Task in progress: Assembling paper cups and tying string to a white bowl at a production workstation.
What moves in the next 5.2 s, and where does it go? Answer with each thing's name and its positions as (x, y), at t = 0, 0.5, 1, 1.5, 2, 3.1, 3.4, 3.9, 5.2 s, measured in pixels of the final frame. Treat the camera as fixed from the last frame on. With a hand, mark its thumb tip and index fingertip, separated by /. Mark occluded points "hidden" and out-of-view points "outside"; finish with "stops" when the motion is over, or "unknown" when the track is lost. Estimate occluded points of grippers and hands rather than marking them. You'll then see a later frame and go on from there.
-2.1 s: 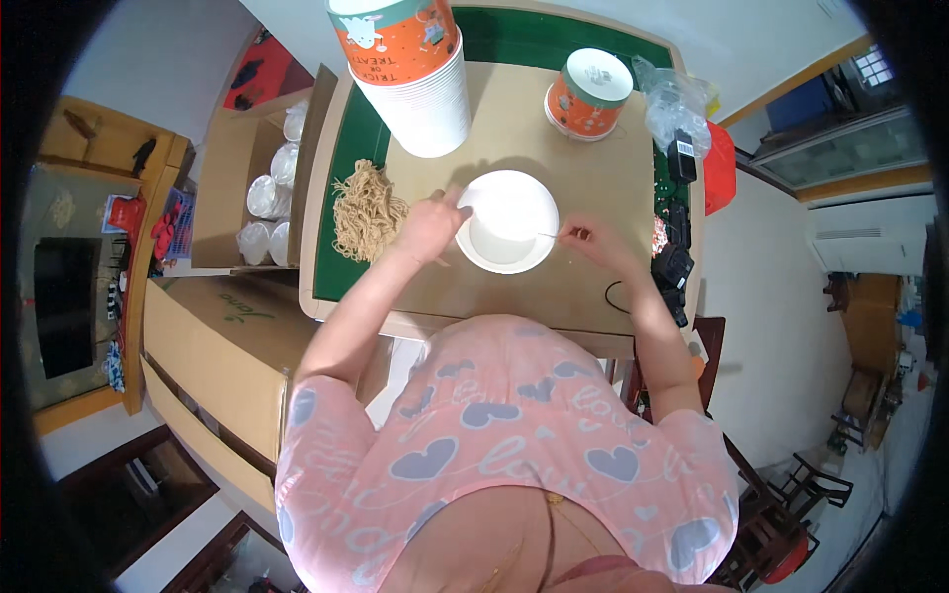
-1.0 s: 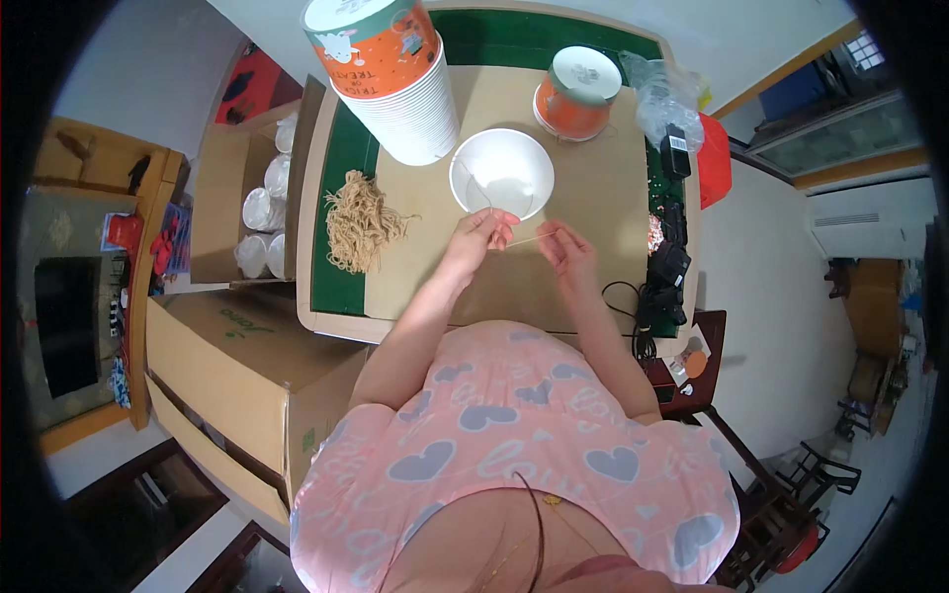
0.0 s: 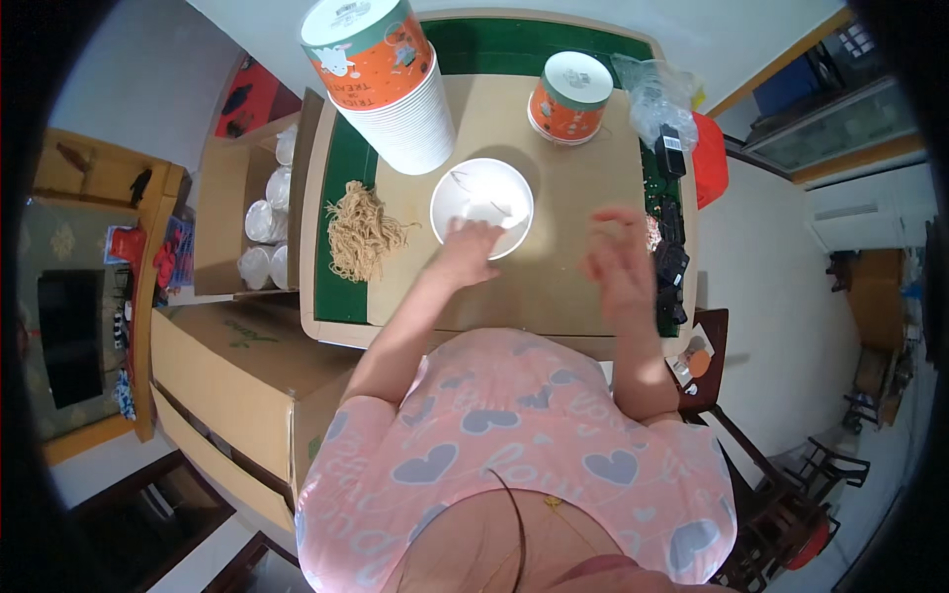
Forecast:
orange paper bucket with white interior: (482, 206) (500, 204) (498, 203) (510, 218) (503, 203) (503, 187) stops
piece of jute twine: (477, 199) (509, 219) (500, 218) (510, 224) (516, 216) (517, 228) (517, 230) (537, 252) (518, 216)
left hand: (496, 255)/(501, 237) (505, 225)/(497, 224) (507, 224)/(498, 219) (500, 226)/(506, 215) (509, 219)/(514, 210) (520, 246)/(515, 264) (521, 255)/(517, 263) (534, 245)/(534, 235) (513, 224)/(527, 203)
right hand: (590, 244)/(590, 218) (536, 236)/(536, 234) (518, 233)/(517, 227) (529, 217)/(530, 217) (533, 222)/(532, 220) (524, 262)/(527, 262) (527, 263)/(526, 262) (544, 250)/(543, 251) (533, 220)/(538, 219)

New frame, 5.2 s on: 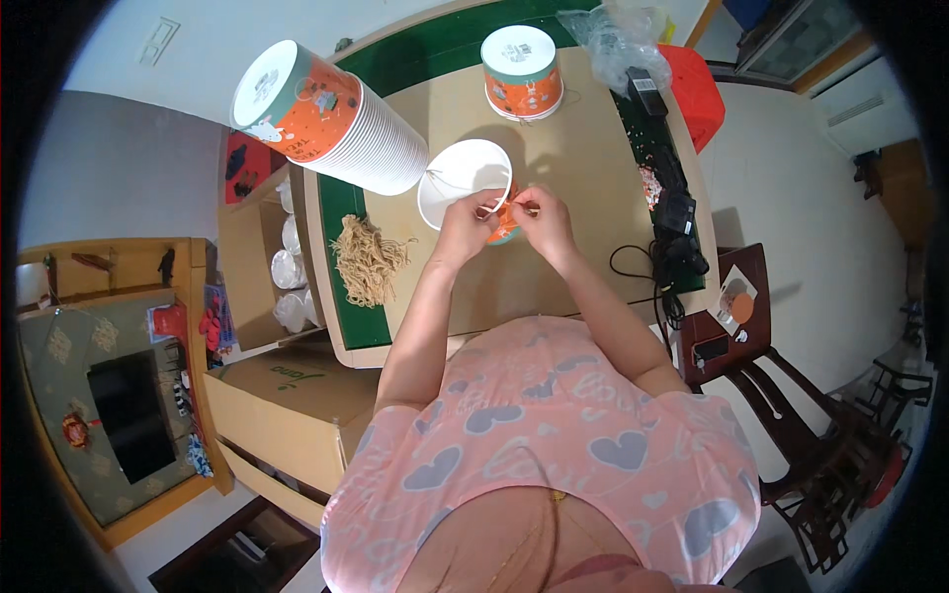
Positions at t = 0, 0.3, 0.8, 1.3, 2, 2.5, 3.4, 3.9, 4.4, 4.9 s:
orange paper bucket with white interior: (470, 187) (472, 191) (473, 193) (476, 194) (483, 199) (484, 198) (474, 194) (476, 194) (484, 208) (483, 212)
piece of jute twine: (501, 206) (514, 217) (517, 219) (518, 220) (526, 253) (527, 239) (516, 222) (513, 219) (537, 242) (528, 222)
left hand: (494, 216)/(503, 192) (509, 228)/(513, 202) (512, 230)/(513, 206) (511, 232)/(515, 206) (515, 228)/(516, 211) (524, 219)/(522, 238) (507, 228)/(512, 214) (506, 226)/(514, 206) (524, 230)/(524, 231) (528, 233)/(524, 226)
right hand: (515, 207)/(520, 204) (523, 216)/(527, 213) (526, 218)/(529, 218) (529, 219)/(531, 219) (533, 224)/(535, 225) (532, 229)/(533, 232) (528, 221)/(529, 220) (520, 217)/(524, 215) (538, 233)/(539, 230) (533, 225)/(536, 219)

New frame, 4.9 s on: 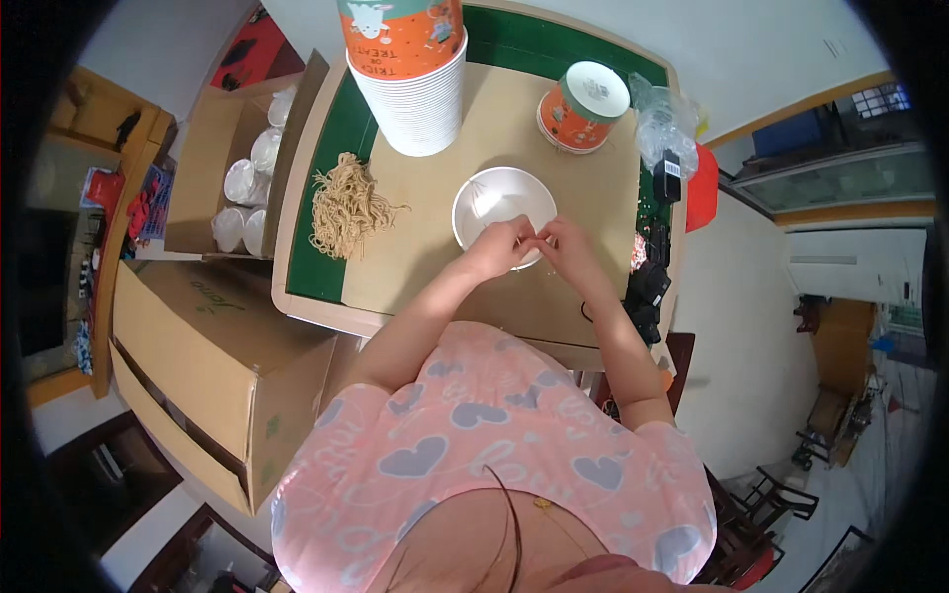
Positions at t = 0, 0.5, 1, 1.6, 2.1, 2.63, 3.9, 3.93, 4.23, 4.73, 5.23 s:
piece of jute twine: (534, 240) (523, 257) (525, 253) (527, 252) (531, 248) (532, 250) (534, 256) (534, 256) (535, 255) (528, 250) (527, 249)
left hand: (532, 250)/(528, 242) (515, 234)/(516, 214) (522, 259)/(530, 250) (526, 273)/(524, 262) (521, 265)/(524, 264) (536, 257)/(535, 249) (533, 253)/(533, 252) (533, 253)/(534, 252) (532, 252)/(534, 247) (523, 249)/(522, 245) (521, 244)/(521, 241)

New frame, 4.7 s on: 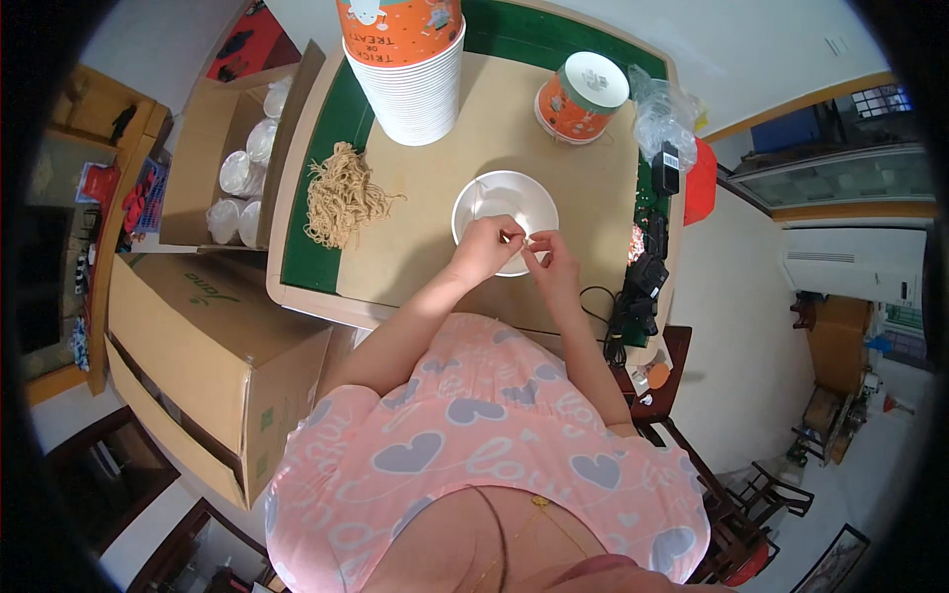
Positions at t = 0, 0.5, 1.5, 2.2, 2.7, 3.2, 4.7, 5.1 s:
piece of jute twine: (525, 240) (525, 239) (528, 244) (532, 244) (534, 235) (536, 222) (542, 245) (541, 245)
right hand: (526, 251)/(534, 241) (527, 246)/(533, 244) (536, 246)/(538, 241) (541, 241)/(539, 243) (544, 215)/(549, 218) (544, 209)/(549, 214) (555, 247)/(554, 245) (550, 248)/(550, 240)

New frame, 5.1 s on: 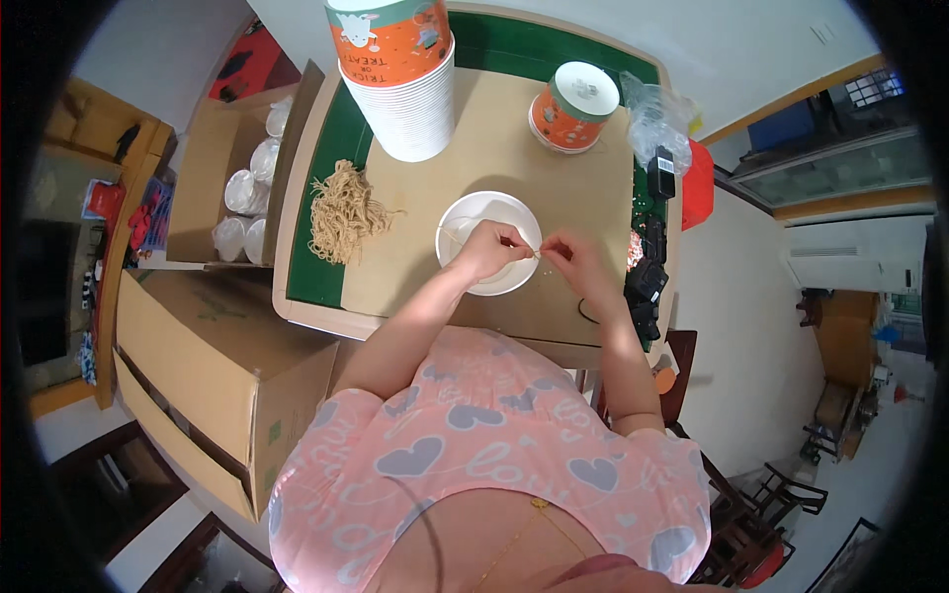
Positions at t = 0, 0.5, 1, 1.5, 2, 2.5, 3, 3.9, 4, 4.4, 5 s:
piece of jute twine: (537, 254) (534, 258) (530, 248) (526, 250) (520, 249) (506, 249) stops
left hand: (527, 255)/(526, 254) (528, 257)/(527, 254) (524, 245)/(527, 251) (525, 254)/(526, 254) (515, 253)/(520, 252) (497, 251)/(501, 249) (500, 248)/(503, 248) (512, 257)/(516, 240) (512, 257)/(516, 241) (504, 253)/(505, 247) (501, 244)/(495, 243)
right hand: (546, 256)/(546, 248) (549, 252)/(550, 258) (538, 255)/(539, 247) (534, 259)/(530, 250) (525, 255)/(530, 252) (514, 258)/(516, 251) stops

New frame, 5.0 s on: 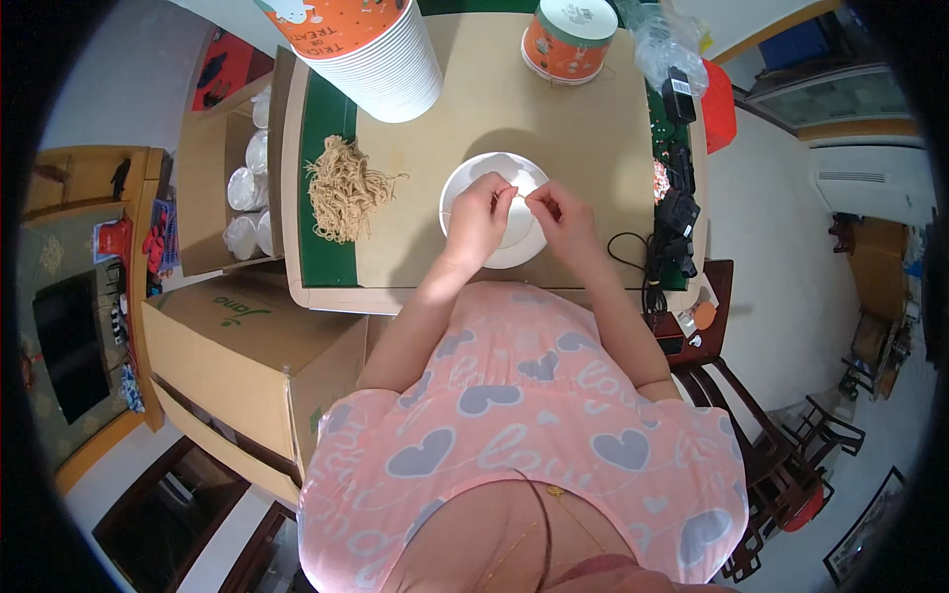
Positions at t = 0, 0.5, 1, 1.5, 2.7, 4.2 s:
orange paper bucket with white interior: (497, 209) (505, 214) (513, 214) (526, 216) (503, 230) outside
piece of jute twine: (520, 197) (528, 191) (536, 206) (531, 207) (528, 186) (598, 4)
left hand: (513, 194)/(506, 194) (522, 196)/(517, 195) (534, 206)/(527, 207) (498, 217)/(492, 222) (506, 177)/(512, 165) (530, 4)/outside
right hand: (531, 203)/(537, 201) (536, 196)/(536, 189) (547, 209)/(550, 202) (577, 200)/(581, 199) (556, 206)/(558, 197) outside

